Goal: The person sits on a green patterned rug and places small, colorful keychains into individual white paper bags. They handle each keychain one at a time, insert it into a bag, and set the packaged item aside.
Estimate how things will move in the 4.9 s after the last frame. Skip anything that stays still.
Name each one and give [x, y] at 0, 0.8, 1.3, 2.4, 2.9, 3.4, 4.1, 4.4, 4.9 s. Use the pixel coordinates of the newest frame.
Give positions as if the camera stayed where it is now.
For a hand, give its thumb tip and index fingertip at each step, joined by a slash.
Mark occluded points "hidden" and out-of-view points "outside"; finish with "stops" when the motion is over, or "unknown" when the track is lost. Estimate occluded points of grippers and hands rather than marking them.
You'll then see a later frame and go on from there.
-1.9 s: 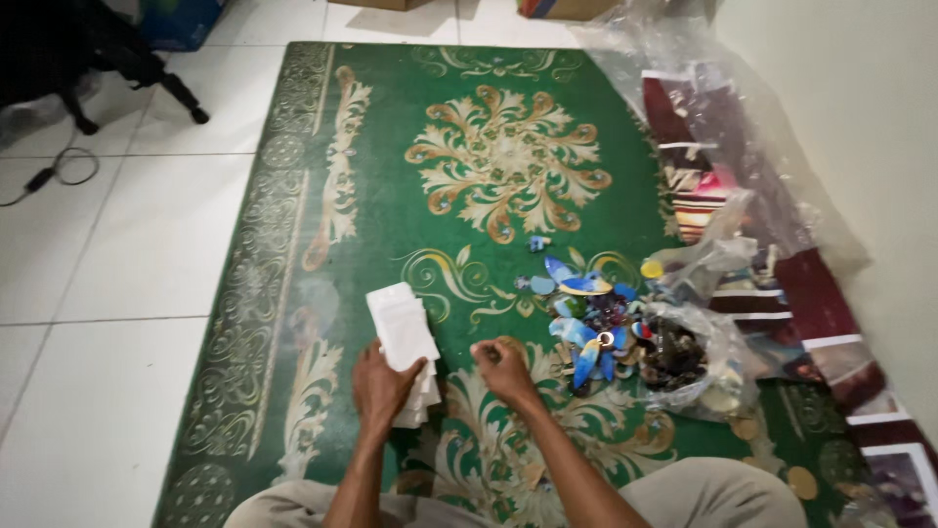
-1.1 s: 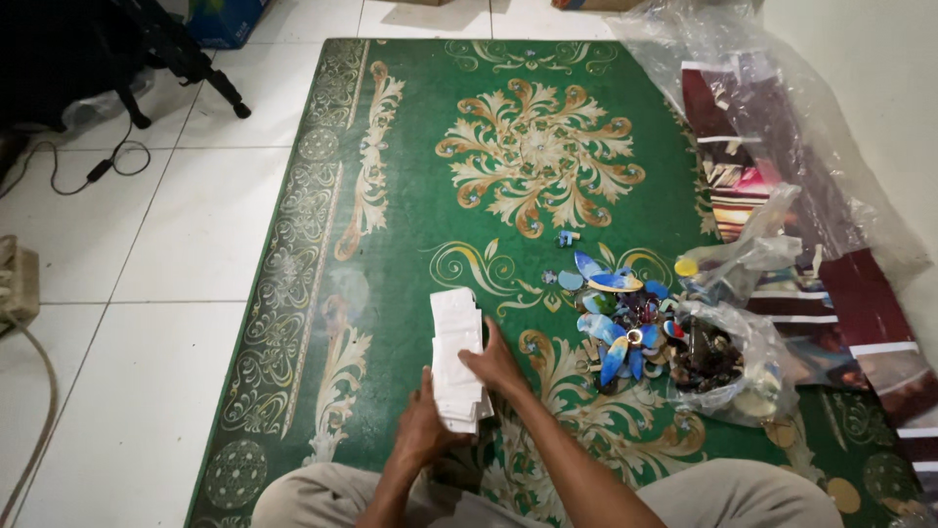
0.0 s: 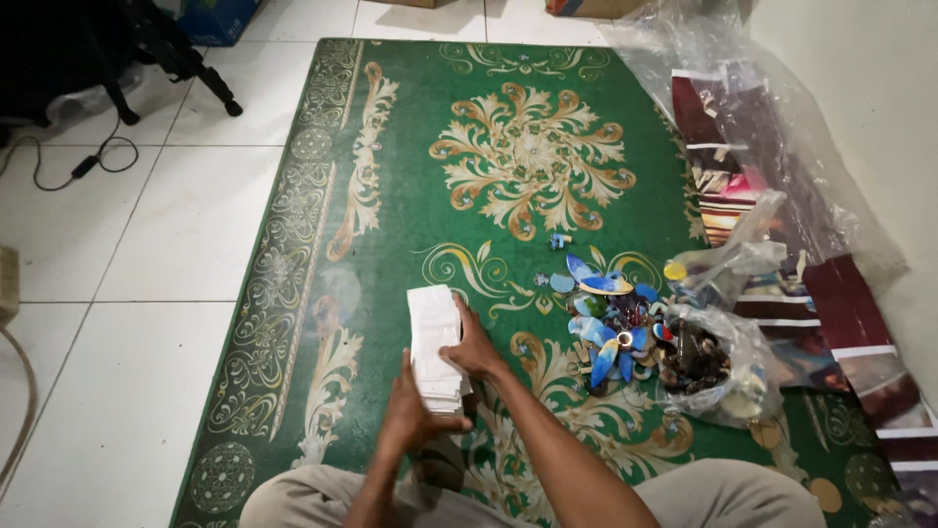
stack of white bags: [437, 352] [448, 342] [444, 335] [408, 391] stops
small white bag: hidden hidden [456, 333] [464, 402] [480, 356] [478, 366] [465, 370] [468, 386] [474, 391]
left hand: [463, 422]/[400, 349] [476, 392]/[430, 333] [474, 405]/[437, 345] [465, 397]/[464, 397] [463, 390]/[446, 375] [468, 379]/[469, 377] [469, 398]/[469, 376] [486, 400]/[467, 372] [485, 396]/[469, 373]
right hand: [440, 350]/[456, 292] [456, 346]/[470, 330] [456, 342]/[459, 334] [473, 377]/[469, 376] [478, 364]/[480, 361] [469, 387]/[472, 382] [474, 385]/[476, 382] [474, 384]/[478, 380] [480, 380]/[472, 381]

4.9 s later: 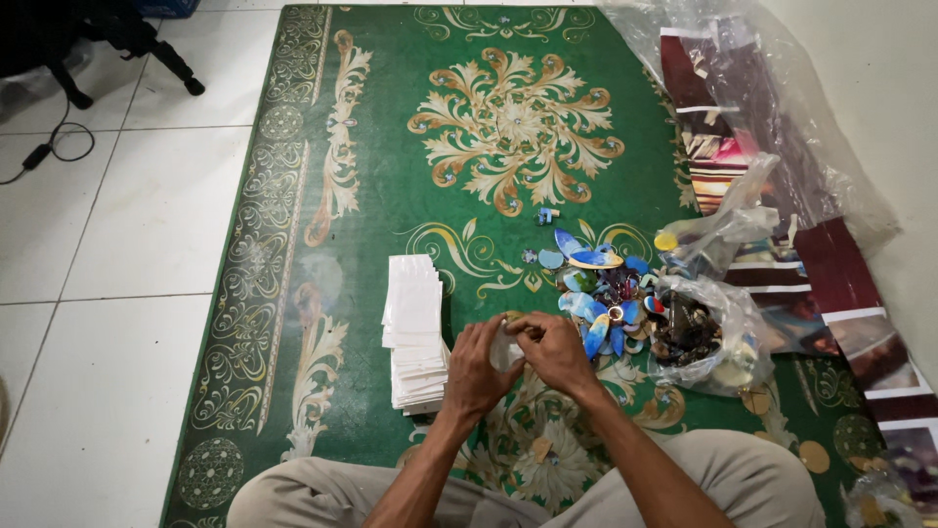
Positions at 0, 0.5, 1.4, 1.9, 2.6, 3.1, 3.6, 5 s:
small white bag: [506, 346] [504, 350] [469, 341] [474, 336] [481, 343] [481, 344] [478, 346] [475, 359]
round blue keychain: hidden hidden hidden hidden hidden [580, 294] [568, 295] [505, 317]
dark maroon keychain: hidden hidden hidden hidden hidden hidden [566, 320] [493, 337]
left hand: [519, 360]/[504, 317] [517, 363]/[507, 314] [494, 347]/[478, 317] [498, 345]/[480, 325] [506, 354]/[485, 330] [504, 354]/[484, 332] [495, 356]/[489, 342] [488, 347]/[490, 323]
right hand: [519, 331]/[506, 331] [519, 342]/[502, 340] [475, 328]/[467, 341] [544, 309]/[540, 300] [563, 324]/[572, 302] [576, 291]/[581, 291] [566, 287]/[568, 289] [525, 327]/[533, 326]

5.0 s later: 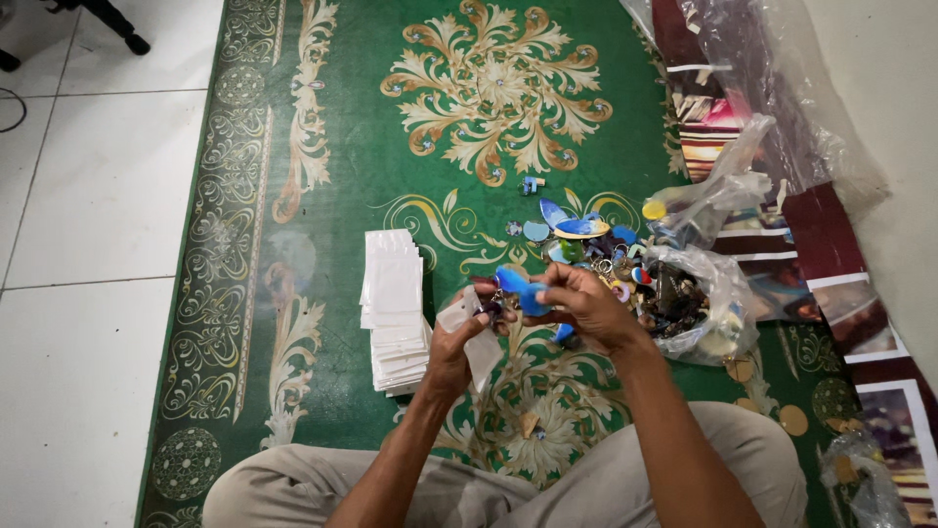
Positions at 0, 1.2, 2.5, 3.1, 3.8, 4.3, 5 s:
round blue keychain: [510, 282] hidden [487, 332] [491, 330] [491, 308] hidden hidden
left hand: [488, 319]/[491, 291] [513, 342]/[517, 304] [477, 318]/[503, 299] [484, 318]/[500, 301] [482, 306]/[489, 275] [495, 311]/[496, 283] [493, 313]/[495, 285]
right hand: [535, 294]/[545, 292] [526, 308]/[513, 288] [590, 287]/[591, 274] [515, 315]/[494, 306] [496, 317]/[500, 297] [497, 324]/[494, 323] [506, 313]/[497, 296]

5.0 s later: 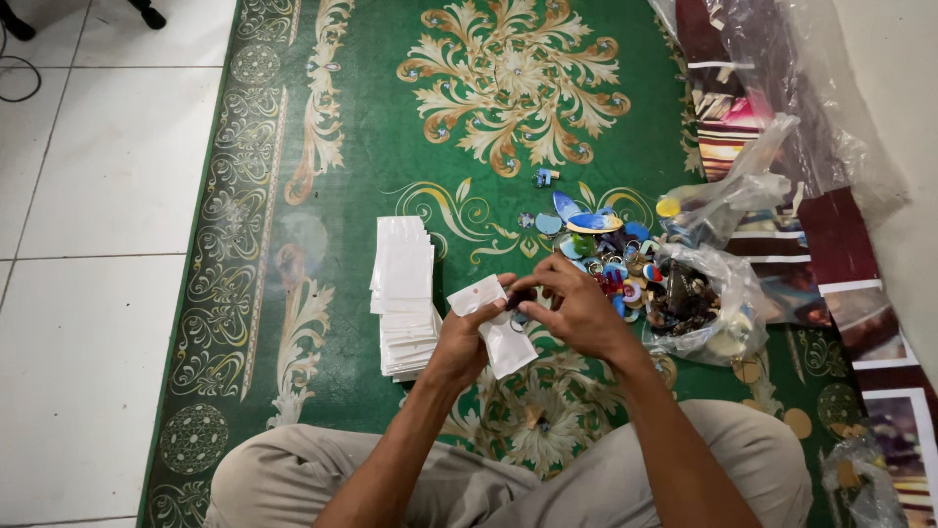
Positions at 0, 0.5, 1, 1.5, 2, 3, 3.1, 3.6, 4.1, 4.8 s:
small white bag: [492, 326] [480, 318] [451, 338] [459, 325] [454, 294] [457, 294] [455, 294] [450, 279] stops
round blue keychain: hidden [497, 282] [497, 300] [520, 289] [500, 283] [493, 280] [493, 281] [491, 269] [493, 263] [501, 275]
dark maroon keychain: [520, 298] [569, 273] [606, 253] [608, 268] [609, 283] stops
left hand: [506, 303]/[508, 275] [484, 295]/[498, 267] [453, 303]/[488, 299] [462, 297]/[489, 284] [494, 287]/[486, 276] [492, 278]/[488, 268] [486, 278]/[481, 269] [487, 276]/[480, 258] [477, 278]/[477, 259] [487, 282]/[482, 255]
right hand: [520, 304]/[512, 286] [582, 268]/[590, 252] [587, 260]/[595, 243] [527, 297]/[524, 281] [519, 298]/[500, 276] [500, 303]/[501, 289] [498, 306]/[497, 293] [499, 273]/[498, 275] [509, 264]/[504, 273] [507, 278]/[507, 267]

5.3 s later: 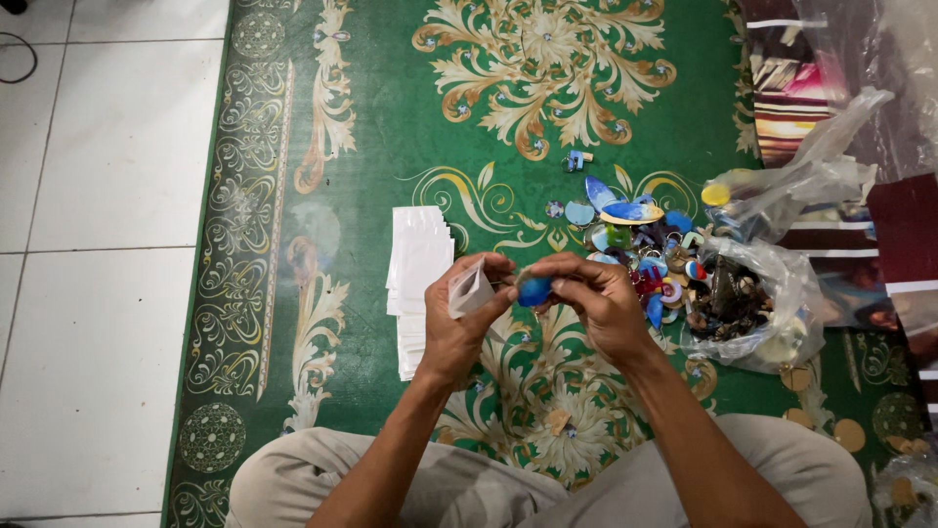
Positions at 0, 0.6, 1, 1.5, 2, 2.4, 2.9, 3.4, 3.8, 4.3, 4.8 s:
small white bag: [471, 290] [473, 289] [471, 292] [510, 295] [506, 287] [514, 299] [511, 299] [517, 307] [514, 317] [525, 310] [529, 317]
round blue keychain: [533, 289] [533, 284] [531, 275] [550, 268] [547, 271] [526, 280] [511, 292] [527, 293] [531, 293] [534, 300] [534, 309]
left hand: [520, 292]/[502, 260] [519, 297]/[508, 267] [518, 287]/[511, 266] [539, 319]/[503, 269] [538, 309]/[496, 258] [547, 321]/[507, 266] [537, 317]/[510, 269] [536, 328]/[516, 275] [521, 316]/[520, 320] [537, 306]/[538, 300] [533, 311]/[538, 290]
right hand: [549, 282]/[535, 270] [535, 289]/[540, 249] [544, 280]/[535, 268] [552, 277]/[570, 239] [549, 271]/[556, 244] [530, 282]/[536, 261] [524, 290]/[522, 279] [538, 285]/[541, 270] [540, 281]/[541, 271] [545, 296]/[543, 281] [558, 268]/[546, 261]

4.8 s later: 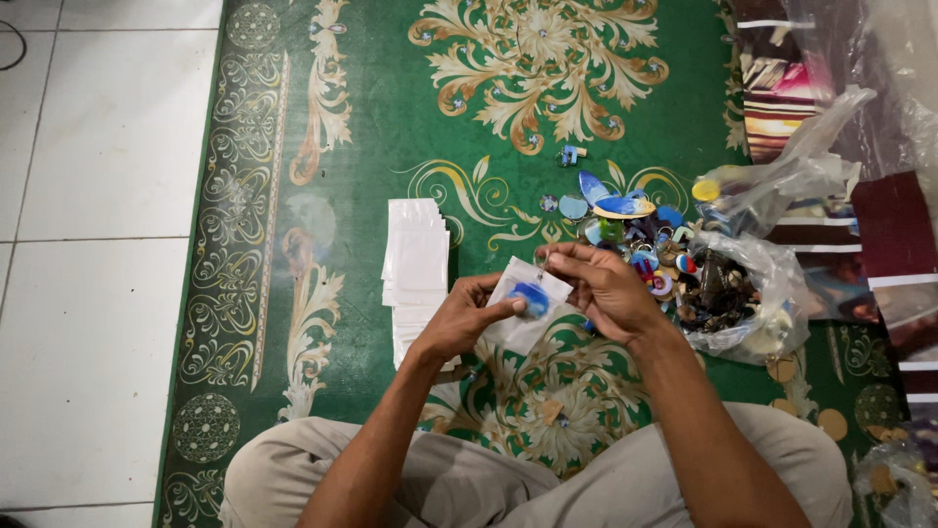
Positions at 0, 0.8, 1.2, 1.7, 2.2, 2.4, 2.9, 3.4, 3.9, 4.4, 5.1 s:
small white bag: [525, 307] [520, 305] [520, 304] [519, 308] [520, 306] [522, 307] [524, 305] [517, 289] stops
round blue keychain: [529, 299] [527, 298] [527, 298] [527, 307] [523, 308] [522, 308] [527, 302] [520, 286] [516, 283] [516, 284] [512, 290]
left hand: [529, 301]/[534, 281] [526, 301]/[535, 272] [528, 303]/[536, 280] [530, 298]/[535, 290] [524, 292]/[536, 274] [523, 281]/[540, 274] [505, 266]/[520, 244] [529, 310]/[531, 285] [534, 312]/[531, 305] [534, 294]/[530, 300] [539, 289]/[530, 302]
right hand: [553, 259]/[541, 252] [543, 263]/[546, 248] [547, 258]/[552, 247] [536, 265]/[537, 256] [529, 276]/[523, 272] [529, 273]/[526, 270] [531, 277]/[523, 254] [543, 265]/[543, 258] [531, 281]/[528, 267] [526, 284]/[530, 282] [532, 289]/[532, 281]

